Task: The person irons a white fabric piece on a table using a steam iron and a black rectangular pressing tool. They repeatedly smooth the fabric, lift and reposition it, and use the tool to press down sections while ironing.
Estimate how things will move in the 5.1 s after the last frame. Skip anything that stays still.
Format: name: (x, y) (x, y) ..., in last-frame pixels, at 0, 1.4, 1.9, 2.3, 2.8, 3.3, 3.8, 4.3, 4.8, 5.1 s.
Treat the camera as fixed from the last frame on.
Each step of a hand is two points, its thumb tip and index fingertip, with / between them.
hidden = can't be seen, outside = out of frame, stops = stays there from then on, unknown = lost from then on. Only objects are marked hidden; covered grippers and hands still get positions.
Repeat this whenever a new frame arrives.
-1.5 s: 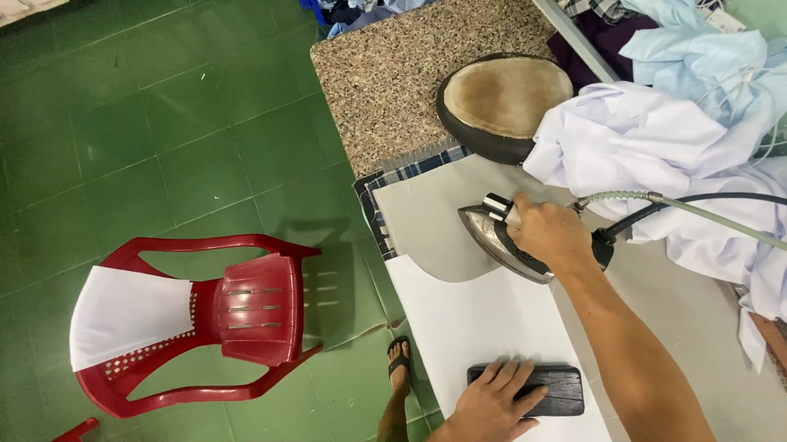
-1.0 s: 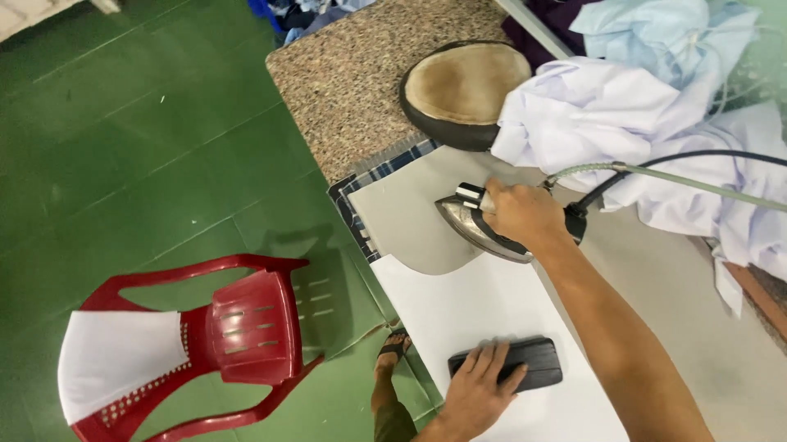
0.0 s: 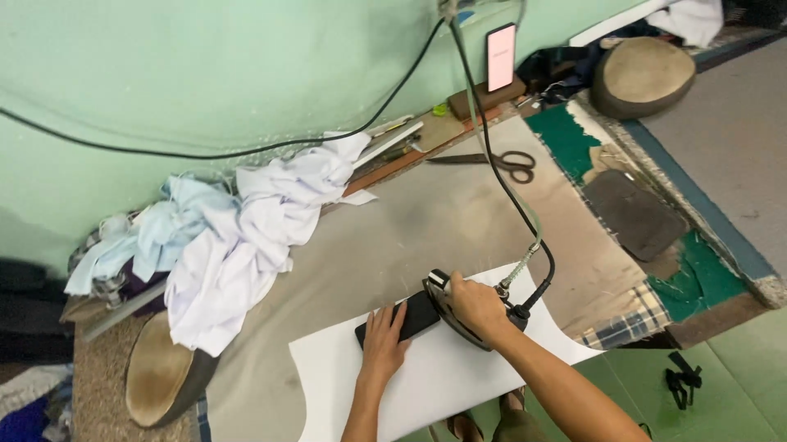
steam iron: (467, 313) (565, 200) (604, 280) (580, 298) (399, 363) outside (410, 384) (525, 305) (578, 241) (576, 235)
black rectangular pressing block: (398, 322) (471, 187) (475, 192) stops
left hand: (406, 338)/(403, 303) (509, 198)/(497, 172) (420, 270)/(402, 249) unknown
right hand: (456, 295)/(460, 292) (542, 187)/(556, 177) (591, 256)/(605, 254) (555, 272)/(577, 270) (366, 362)/(388, 347) outside (366, 379)/(392, 372) (502, 288)/(520, 288) (561, 232)/(574, 225) (590, 270)/(587, 225)

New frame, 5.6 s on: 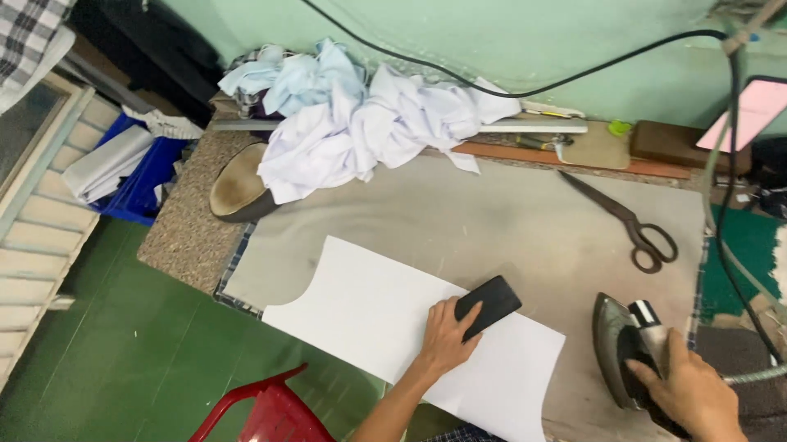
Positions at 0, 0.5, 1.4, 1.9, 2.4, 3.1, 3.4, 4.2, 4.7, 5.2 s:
steam iron: (639, 361) (629, 358) (379, 276) (428, 285) (432, 285) (432, 283) (444, 288) (492, 309) (467, 298) (469, 363)
black rectangular pressing block: (480, 309) (323, 249) (317, 251) (320, 259) stops
left hand: (481, 329)/(480, 302) (334, 262)/(320, 243) (323, 269)/(313, 253) (529, 365)/(504, 346) (576, 363)/(545, 335) (566, 361)/(550, 337) (568, 361)/(554, 343) outside/(509, 420) (356, 420)/(329, 409) (340, 270)/(316, 242)
right hand: (630, 359)/(671, 338) (616, 331)/(646, 337) (353, 272)/(369, 261) (425, 293)/(412, 271) (410, 288)/(414, 270) (400, 281)/(415, 271) (410, 286)/(428, 276) (459, 302)/(479, 291) (434, 289)/(457, 279) (449, 335)/(468, 340)

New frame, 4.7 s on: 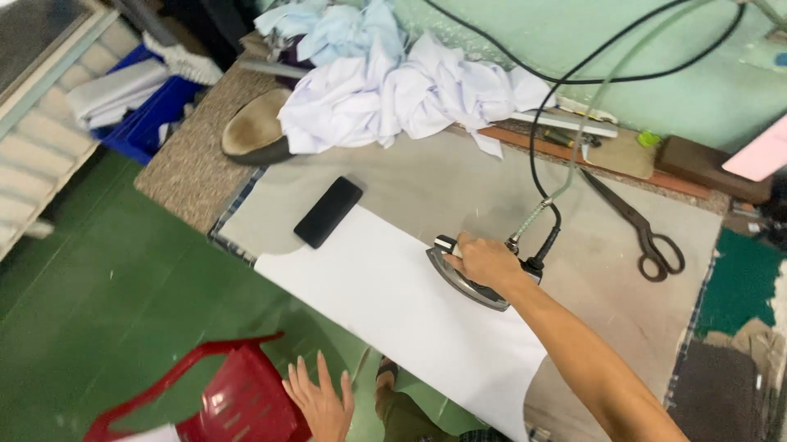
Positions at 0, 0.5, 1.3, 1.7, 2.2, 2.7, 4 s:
steam iron: (477, 271) (471, 332) (545, 349) (530, 343) (428, 318) (464, 291) (738, 417)
black rectangular pressing block: (328, 211) (328, 211) (328, 211) (335, 206) (327, 271) (350, 283) (612, 281)
left hand: (344, 373)/(320, 357) (351, 225)/(331, 194) (350, 224)/(330, 196) (347, 221)/(331, 194) (324, 294)/(326, 263) (351, 304)/(361, 278) (611, 343)/(638, 324)
right hand: (446, 257)/(470, 252) (455, 302)/(473, 311) (543, 316)/(561, 338) (527, 313)/(547, 334) (403, 308)/(420, 301) (461, 267)/(473, 273) (743, 393)/(773, 407)

